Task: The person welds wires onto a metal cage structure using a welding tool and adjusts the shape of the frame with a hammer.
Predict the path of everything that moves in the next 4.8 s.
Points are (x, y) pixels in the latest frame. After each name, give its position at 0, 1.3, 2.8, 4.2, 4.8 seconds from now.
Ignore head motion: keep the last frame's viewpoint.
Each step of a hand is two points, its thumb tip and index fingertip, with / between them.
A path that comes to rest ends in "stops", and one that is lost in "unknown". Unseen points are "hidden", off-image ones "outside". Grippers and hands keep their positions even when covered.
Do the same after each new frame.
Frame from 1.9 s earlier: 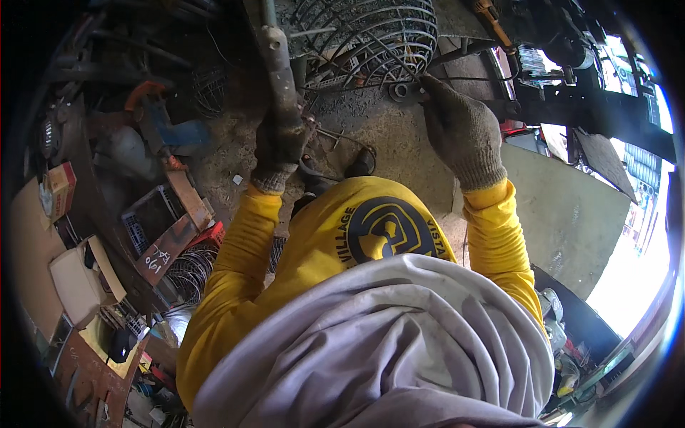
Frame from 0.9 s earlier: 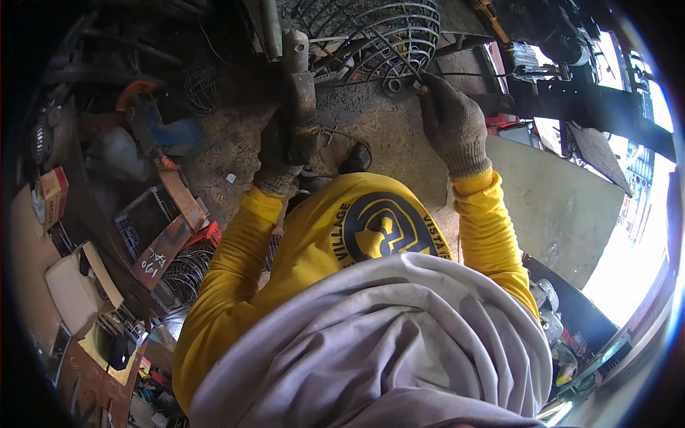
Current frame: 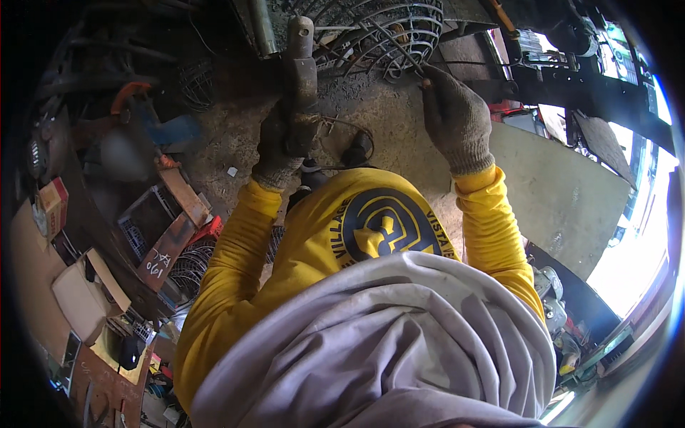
welding electrode holder: (303, 77) (318, 82) (341, 58) (351, 43) (375, 47)
short metal rod: (399, 47) hidden (435, 44) hidden (457, 41)
left hand: (306, 112)/(306, 96) (322, 106)/(323, 97) (346, 101)/(339, 79) (335, 77)/(349, 64) (349, 68)/(369, 55)
right hand: (425, 83)/(423, 67) (440, 87)/(436, 71) (455, 74)/(452, 63) (464, 79)/(464, 63) (472, 66)/(469, 56)

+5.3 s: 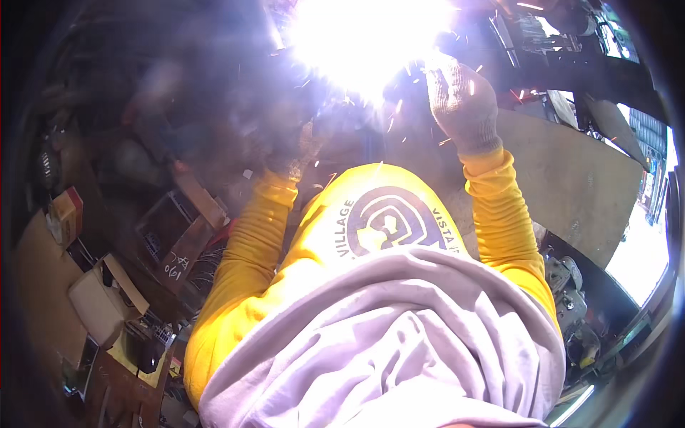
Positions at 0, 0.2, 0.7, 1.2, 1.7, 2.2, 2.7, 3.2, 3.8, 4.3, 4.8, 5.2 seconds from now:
welding electrode holder: (315, 59) (311, 58) (303, 55) (295, 69) (289, 65) (246, 73) (234, 30) outside outside outside outside outside
domed wire cage: (381, 27) (381, 27) (381, 27) (381, 27) (381, 27) (381, 27) (381, 27) (385, 37) (382, 35) (376, 42) stops
short metal rod: hidden hidden hidden (400, 40) (406, 32) (385, 37) (385, 37) (375, 64) (372, 59) (368, 66) (362, 68) (372, 69)
short metal rod: hidden hidden hidden hidden hidden hidden (314, 96) (291, 92) (291, 81) (285, 94) (290, 86) (281, 71)
left hand: (313, 104)/(310, 77) (311, 102)/(312, 77) (298, 96)/(304, 75) (287, 105)/(298, 87) (285, 93)/(303, 85) (297, 106)/(298, 86) (280, 66)/(276, 49) (268, 50)/(275, 32) (273, 40)/(282, 22) (263, 49)/(275, 31) (277, 36)/(290, 18) (281, 18)/(302, 9)
right hand: (433, 76)/(432, 66) (434, 65)/(434, 59) (431, 75)/(429, 57) (424, 66)/(423, 53) (429, 56)/(428, 50) (400, 95)/(395, 83) (367, 85)/(361, 78) (354, 71)/(349, 59) (351, 67)/(342, 53) (343, 71)/(349, 62) (337, 75)/(359, 72) (355, 76)/(357, 59)

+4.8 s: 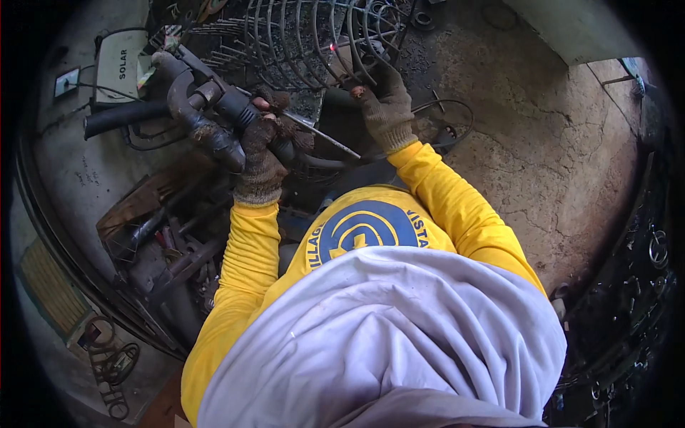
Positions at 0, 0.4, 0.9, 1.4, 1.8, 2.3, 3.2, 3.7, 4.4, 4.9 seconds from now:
welding electrode holder: (212, 107) (205, 81) (216, 62) (219, 63) (222, 71) (235, 80) (281, 104) (290, 117) (309, 112) (334, 95)
domed wire cage: (325, 39) (320, 41) (312, 41) (311, 39) (311, 38) (305, 37) stops
short metal rod: (322, 135) (301, 134) (298, 128) (300, 128) (308, 132) (343, 133) (430, 76) (485, 48) (371, 17) (347, 31)
left hand: (265, 120)/(260, 99) (249, 111)/(254, 88) (258, 100)/(264, 81) (260, 100)/(266, 79) (266, 108)/(269, 84) (301, 115)/(292, 91) (346, 103)/(340, 90) (350, 109)/(340, 100) (360, 106)/(350, 98) (383, 91)/(351, 90)
right hand: (354, 85)/(369, 63) (363, 72)/(351, 59) (365, 68)/(353, 60) (367, 70)/(357, 62) (381, 82)/(374, 63) (382, 104)/(379, 94) (462, 125)/(458, 111) (512, 75)/(503, 68) (451, 19)/(428, 6) (415, 18)/(394, 10)

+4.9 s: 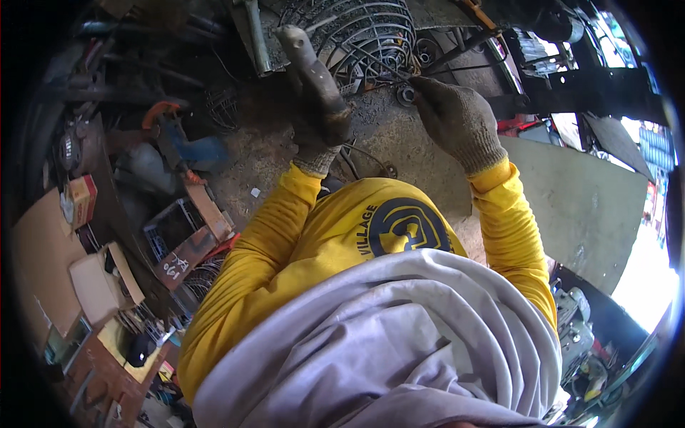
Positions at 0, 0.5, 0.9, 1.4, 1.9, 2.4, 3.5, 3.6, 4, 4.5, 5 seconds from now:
welding electrode holder: (316, 77) (320, 77) (320, 78) (312, 81) (270, 110) (263, 117) (295, 97) (297, 97) (271, 93) (282, 93) (287, 98)
short metal rod: (381, 61) (372, 54) (366, 56) (365, 56) (367, 58) (374, 60) (378, 58) (378, 58) (374, 43) (371, 45) (373, 58)
left hand: (344, 106)/(328, 86) (308, 91)/(315, 80) (312, 87)/(316, 82) (303, 96)/(315, 87) (285, 126)/(288, 112) (283, 142)/(282, 131) (287, 119)/(289, 106) (288, 118)/(287, 103) (297, 81)/(298, 73) (282, 91)/(284, 80) (271, 124)/(281, 110)
right hand: (419, 96)/(415, 80) (411, 79)/(401, 64) (403, 83)/(394, 68) (402, 83)/(392, 68) (402, 86)/(397, 69) (402, 83)/(400, 70) (415, 83)/(413, 68) (417, 84)/(414, 68) (395, 83)/(387, 68) (393, 85)/(388, 72) (403, 83)/(402, 68)

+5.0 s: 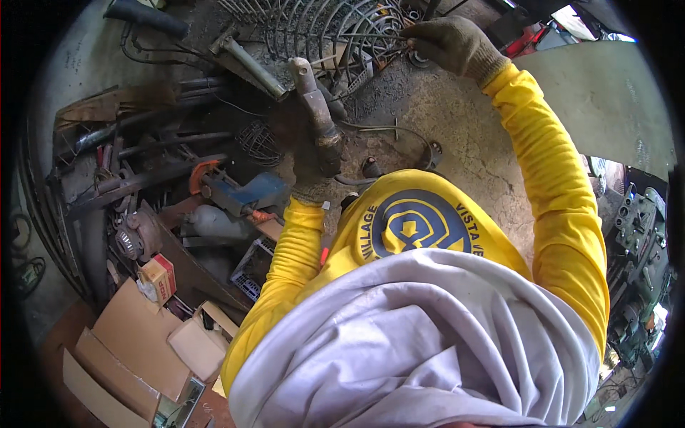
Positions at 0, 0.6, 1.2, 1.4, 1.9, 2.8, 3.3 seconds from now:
welding electrode holder: (316, 105) (317, 102) (320, 96) (319, 95) (319, 97) (325, 92) (329, 93)
left hand: (313, 134)/(316, 118) (326, 130)/(328, 119) (328, 116)/(331, 102) (324, 126)/(314, 111) (321, 118)/(320, 108) (324, 119)/(329, 102) (346, 119)/(326, 104)

